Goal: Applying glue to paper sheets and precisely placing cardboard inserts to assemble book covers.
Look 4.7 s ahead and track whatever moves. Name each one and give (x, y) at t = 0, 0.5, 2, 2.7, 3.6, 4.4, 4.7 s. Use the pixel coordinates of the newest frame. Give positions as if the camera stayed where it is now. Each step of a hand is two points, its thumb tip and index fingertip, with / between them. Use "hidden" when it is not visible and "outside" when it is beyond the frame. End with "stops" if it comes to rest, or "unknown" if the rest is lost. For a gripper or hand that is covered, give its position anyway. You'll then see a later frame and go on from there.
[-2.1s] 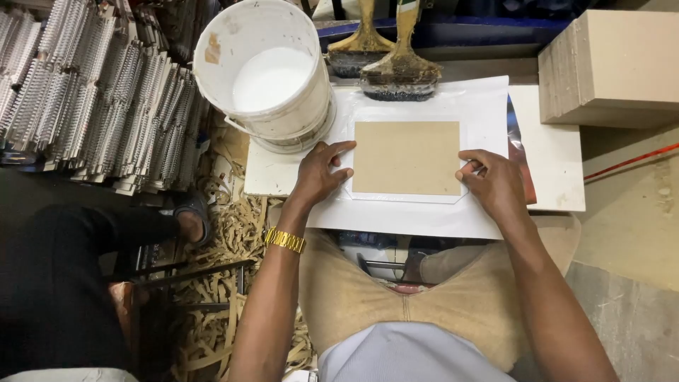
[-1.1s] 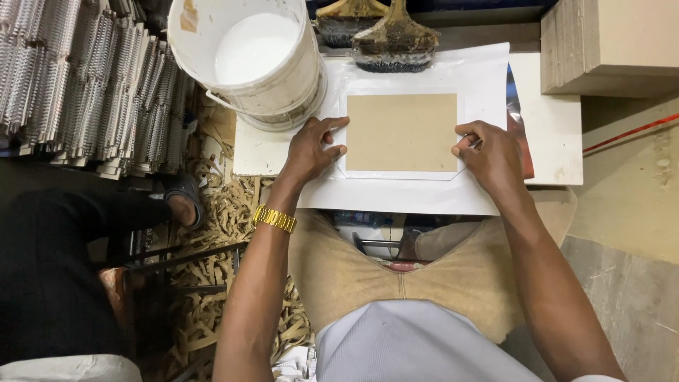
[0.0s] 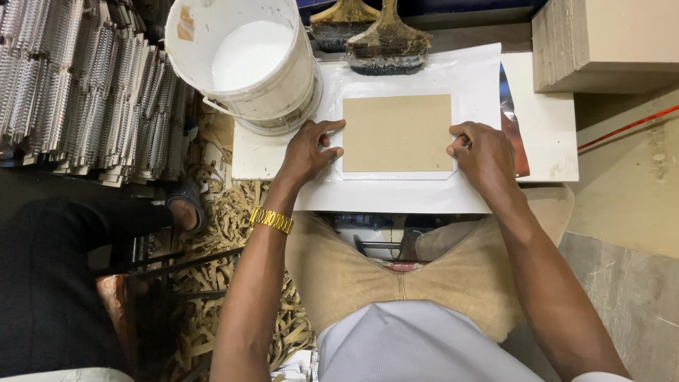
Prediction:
blue printed cover sheet with white back: (397, 176) (397, 176) (397, 176) (397, 176) (457, 141) (363, 174) (362, 172)
left hand: (340, 152)/(342, 124) (340, 152)/(342, 125) (391, 157)/(386, 113) (376, 147)/(383, 137) (379, 177)/(377, 163) (378, 202)/(389, 193) (374, 196)/(384, 194)
right hand: (456, 151)/(453, 132) (455, 151)/(452, 133) (405, 160)/(396, 112) (398, 171)/(397, 157) (389, 176)/(389, 168) stops

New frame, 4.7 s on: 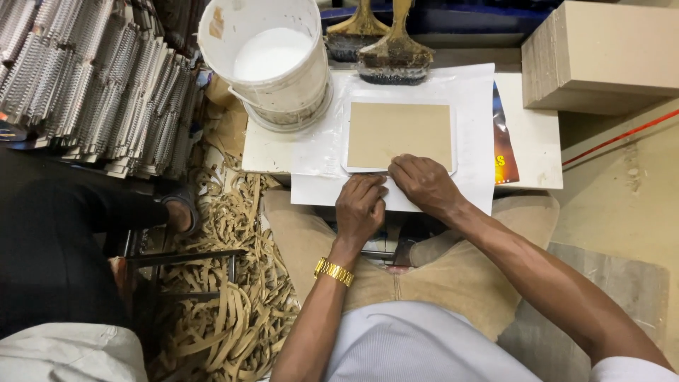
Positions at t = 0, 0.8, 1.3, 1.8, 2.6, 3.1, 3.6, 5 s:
blue printed cover sheet with white back: (367, 170) (489, 75) (479, 149) (435, 168) hidden hidden hidden hidden
wide glue brush with green-tipped handle: (396, 49) (396, 49) (396, 49) (396, 49) (396, 49) (396, 49) (396, 49) (381, 67)
left hand: (377, 193)/(387, 192) (377, 192)/(387, 195) (425, 218)/(430, 192) (381, 218)/(393, 206) unknown
right hand: (392, 173)/(393, 168) (526, 95)/(526, 98) (528, 148)/(528, 149) (487, 170)/(490, 168) (521, 188)/(505, 193) (513, 180)/(502, 180) (500, 183)/(491, 179) (372, 70)/(377, 49)

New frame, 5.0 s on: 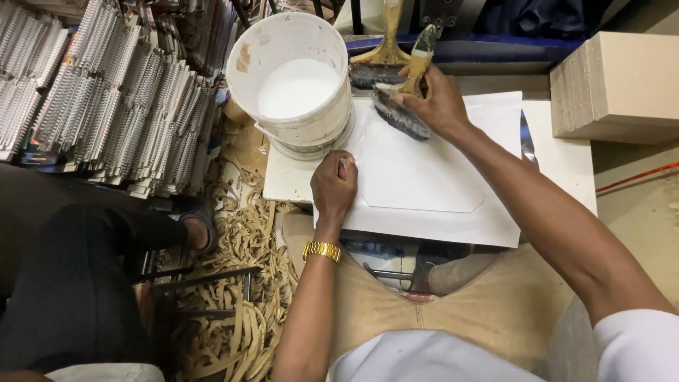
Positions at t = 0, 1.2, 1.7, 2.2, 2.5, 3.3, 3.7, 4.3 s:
wide glue brush with green-tipped handle: (407, 98) (531, 175) (448, 206) (425, 203) (379, 223) (403, 161) (399, 132) (511, 137)
left hand: (349, 160)/(350, 160) (351, 158)/(352, 162) (335, 153)/(346, 158) (327, 153)/(344, 160) (309, 154)/(333, 155) (307, 160)/(330, 165) (314, 159)/(333, 167) (321, 157)/(338, 168)
right hand: (398, 103)/(404, 82) (511, 173)/(538, 166) (449, 225)/(449, 207) (423, 216)/(421, 202) (373, 226)/(365, 218) (394, 170)/(399, 148) (394, 126)/(400, 110) (500, 134)/(515, 125)

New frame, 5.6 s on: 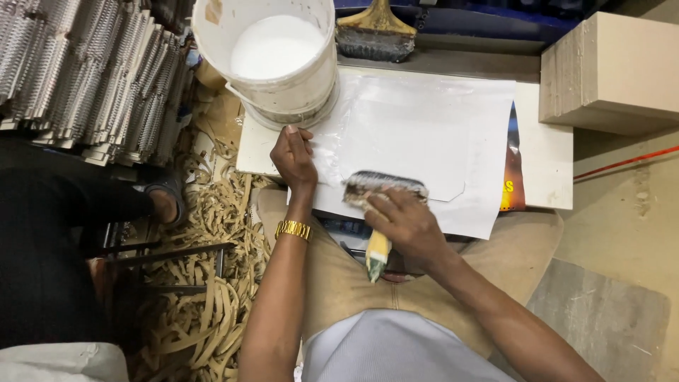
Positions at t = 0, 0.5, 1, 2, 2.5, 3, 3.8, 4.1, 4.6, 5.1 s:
wide glue brush with green-tipped handle: (382, 207) (356, 218) (401, 84) (497, 142) (521, 181) (530, 205) (395, 226) (378, 212) (476, 118) (418, 53)
left hand: (287, 127)/(311, 140) (264, 131)/(297, 135) (289, 127)/(310, 139) (300, 125)/(315, 142) stops
right hand: (376, 216)/(366, 209) (352, 221)/(339, 216) (395, 84)/(405, 71) (497, 132)/(513, 133) (522, 170)/(538, 169) (526, 199)/(539, 191) (401, 229)/(391, 221) (375, 215)/(363, 209) (462, 123)/(470, 107) (417, 56)/(421, 40)

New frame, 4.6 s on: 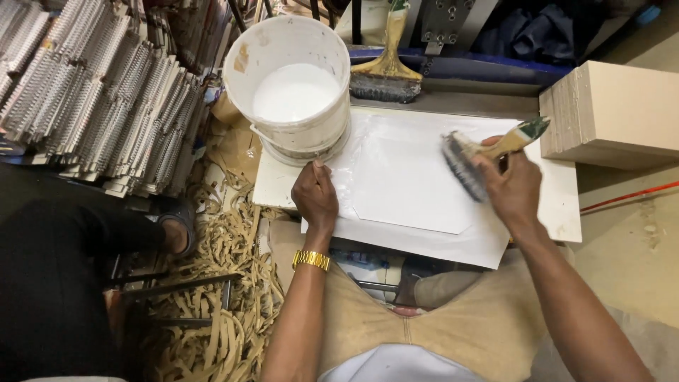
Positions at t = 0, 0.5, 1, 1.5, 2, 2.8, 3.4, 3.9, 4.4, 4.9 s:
wide glue brush with green-tipped handle: (484, 156) (427, 97) stops
tan cardboard insert with red dot: (635, 104) (635, 104) (635, 104) (650, 101) (584, 160) (490, 244) (536, 247) (524, 239) (466, 189) (426, 171)
left hand: (314, 161)/(328, 175) (315, 161)/(329, 177) (319, 161)/(330, 173) (318, 163)/(330, 173) (303, 167)/(326, 174) (409, 273)/(418, 277) (448, 244)/(462, 269) (471, 277)/(479, 288) (363, 182)/(360, 168) (363, 190)/(369, 165)
right hand: (471, 161)/(478, 147) (427, 101)/(430, 86) (580, 101)/(638, 81) (596, 112)/(622, 123) unknown

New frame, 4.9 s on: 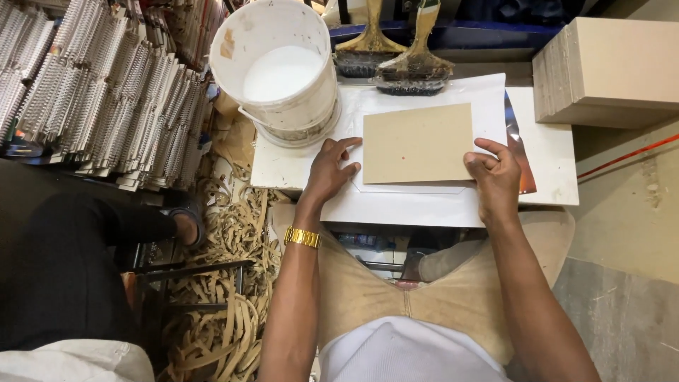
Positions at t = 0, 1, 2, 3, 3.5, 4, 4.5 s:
right hand: (468, 157)/(481, 142) (463, 165)/(465, 149) stops

